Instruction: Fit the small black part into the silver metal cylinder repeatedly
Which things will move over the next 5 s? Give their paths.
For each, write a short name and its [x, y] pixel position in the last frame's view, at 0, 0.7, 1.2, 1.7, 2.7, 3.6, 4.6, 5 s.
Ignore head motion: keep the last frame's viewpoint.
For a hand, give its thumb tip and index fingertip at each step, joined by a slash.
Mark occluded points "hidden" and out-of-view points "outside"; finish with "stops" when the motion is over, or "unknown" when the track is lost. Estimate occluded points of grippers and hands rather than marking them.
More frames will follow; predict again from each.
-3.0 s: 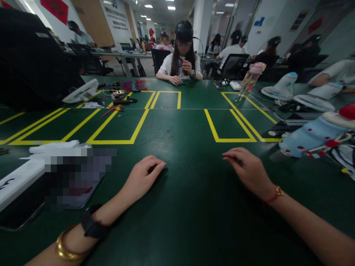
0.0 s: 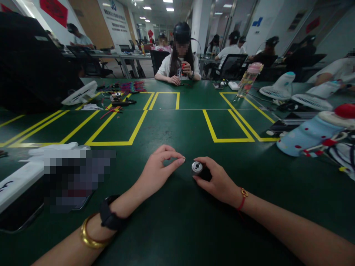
silver metal cylinder: [197, 168] [266, 151] [270, 154] [270, 154] [270, 154] [193, 166] [200, 165] [277, 153]
small black part: [185, 159] [189, 174] [189, 174] [277, 148] [274, 149] [193, 164] [190, 172] [189, 173]
left hand: [184, 161]/[186, 161] [160, 161]/[162, 160] [159, 164]/[162, 164] [160, 164]/[163, 165] [160, 166]/[163, 167] [160, 166]/[162, 167] [187, 169]/[190, 167] [157, 163]/[159, 162]
right hand: [197, 178]/[194, 161] [256, 155]/[265, 146] [197, 179]/[193, 168] [277, 148]/[278, 147] [276, 151]/[280, 148] [195, 175]/[192, 163] [202, 172]/[201, 157] [271, 155]/[283, 147]

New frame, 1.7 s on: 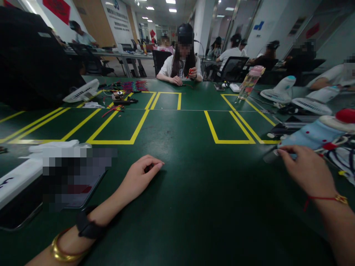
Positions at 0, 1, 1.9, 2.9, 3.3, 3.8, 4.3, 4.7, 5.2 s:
silver metal cylinder: [271, 156] [271, 156] [195, 166] [202, 166] [278, 155] [274, 156] stops
small black part: [278, 150] [275, 151] [195, 164] [191, 172] [191, 173] [192, 173] [192, 170] [274, 149] [282, 150]
left hand: [162, 164]/[164, 165] [162, 166]/[165, 167] [161, 166]/[163, 167] [188, 170]/[191, 168] [158, 163]/[160, 162] [161, 166]/[164, 166] stops
right hand: [278, 151]/[278, 150] [277, 153]/[280, 151] [196, 175]/[193, 163] [204, 173]/[203, 158] [271, 157]/[283, 149] [197, 172]/[194, 169] [198, 170]/[194, 168] [276, 149]/[278, 149] [284, 152]/[286, 151]

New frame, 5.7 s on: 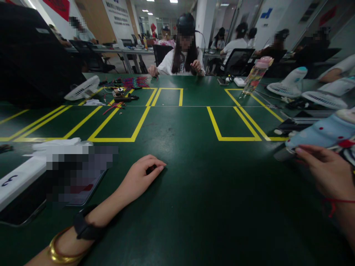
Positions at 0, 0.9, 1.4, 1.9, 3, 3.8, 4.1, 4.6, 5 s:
silver metal cylinder: [283, 154] [243, 153] [196, 165] [199, 166] [295, 156] [292, 158] stops
small black part: [294, 151] [234, 158] [196, 163] [199, 163] [191, 171] [266, 145] [299, 152] [303, 153] [305, 152]
left hand: [163, 167]/[167, 166] [163, 167]/[167, 167] [175, 165]/[178, 160] [197, 162]/[200, 161] [166, 164]/[169, 163] stops
right hand: [294, 152]/[299, 146] [242, 159]/[246, 146] [196, 177]/[196, 158] [198, 175]/[197, 157] [287, 159]/[304, 151] [267, 151]/[267, 147] [302, 155]/[306, 155] [306, 155]/[310, 155] [305, 156]/[310, 154]

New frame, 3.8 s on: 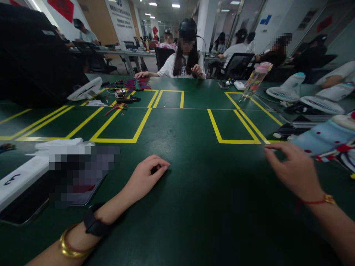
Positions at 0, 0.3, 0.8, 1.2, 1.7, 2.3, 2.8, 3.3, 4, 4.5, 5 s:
silver metal cylinder: [291, 161] [289, 162] [289, 162] [289, 162] [292, 161] [215, 165] [196, 168] [198, 169] [257, 152] [290, 159] [290, 159]
small black part: [265, 148] [298, 155] [301, 156] [303, 155] [269, 158] [219, 162] [197, 167] [187, 160] [190, 173] [190, 173] [198, 167]
left hand: [166, 167]/[170, 167] [167, 167]/[170, 167] [167, 167]/[170, 167] [167, 166]/[170, 167] [167, 167]/[170, 167] [167, 168]/[170, 168] [184, 167]/[188, 163] [186, 162]/[187, 161] [163, 162]/[164, 159] [160, 164]/[162, 161] [162, 166]/[163, 163]
right hand: [266, 154]/[267, 150] [300, 159]/[304, 158] [304, 159]/[308, 158] [304, 159]/[308, 157] [288, 164]/[298, 155] [221, 174]/[221, 159] [197, 179]/[197, 162] [199, 179]/[198, 166] [254, 158]/[259, 147] [280, 161]/[304, 150] [204, 169]/[201, 166]

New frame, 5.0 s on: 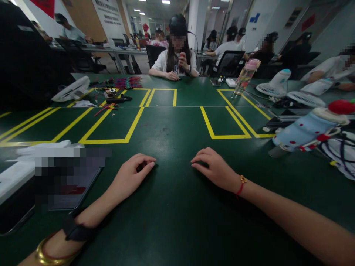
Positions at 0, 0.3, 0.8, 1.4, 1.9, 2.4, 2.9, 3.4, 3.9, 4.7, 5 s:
silver metal cylinder: [277, 151] [277, 151] [277, 151] [277, 151] [276, 152] [198, 165] [189, 166] [192, 166] [193, 166] [272, 152] [272, 152]
small black part: [191, 163] [282, 141] [287, 144] [285, 146] [248, 153] [200, 161] [189, 164] [186, 158] [186, 171] [184, 171] [199, 159]
left hand: [155, 164]/[157, 161] [157, 165]/[158, 163] [156, 164]/[158, 162] [155, 165]/[158, 163] [155, 165]/[158, 164] [155, 165]/[157, 165] [182, 165]/[186, 162] [185, 161]/[187, 160] [186, 171]/[187, 169] [154, 160]/[156, 160] [153, 160]/[156, 162]
right hand: [197, 164]/[194, 162] [281, 144]/[282, 141] [289, 146]/[291, 144] [284, 146]/[288, 144] [278, 152]/[288, 145] [204, 172]/[203, 159] [190, 177]/[191, 159] [193, 176]/[191, 156] [193, 174]/[191, 159] [217, 172]/[215, 160] [198, 163]/[195, 163]

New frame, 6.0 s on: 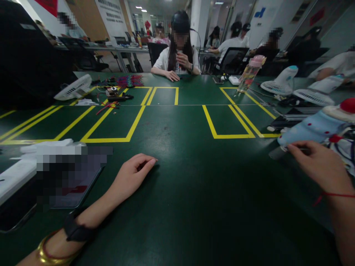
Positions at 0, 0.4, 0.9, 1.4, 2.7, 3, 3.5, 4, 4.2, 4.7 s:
silver metal cylinder: [277, 152] [277, 152] [277, 152] [277, 153] [192, 167] [194, 166] [252, 148] [273, 150] stops
small black part: [286, 147] [286, 147] [286, 147] hidden [192, 161] [186, 170] [186, 172] [186, 172] [186, 170] [289, 145]
left hand: [155, 161]/[158, 163] [156, 163]/[159, 164] [156, 164]/[158, 165] [156, 164]/[158, 165] [189, 161]/[192, 161] [185, 168]/[186, 168] [162, 163]/[165, 159] [157, 162]/[160, 162] stops
right hand: [289, 148]/[291, 148] [290, 151]/[290, 146] [287, 150]/[291, 146] [276, 155]/[288, 148] [191, 176]/[193, 157] [195, 175]/[193, 159] [247, 154]/[253, 142] [215, 171]/[213, 156] [190, 174]/[187, 169] [290, 146]/[293, 147]

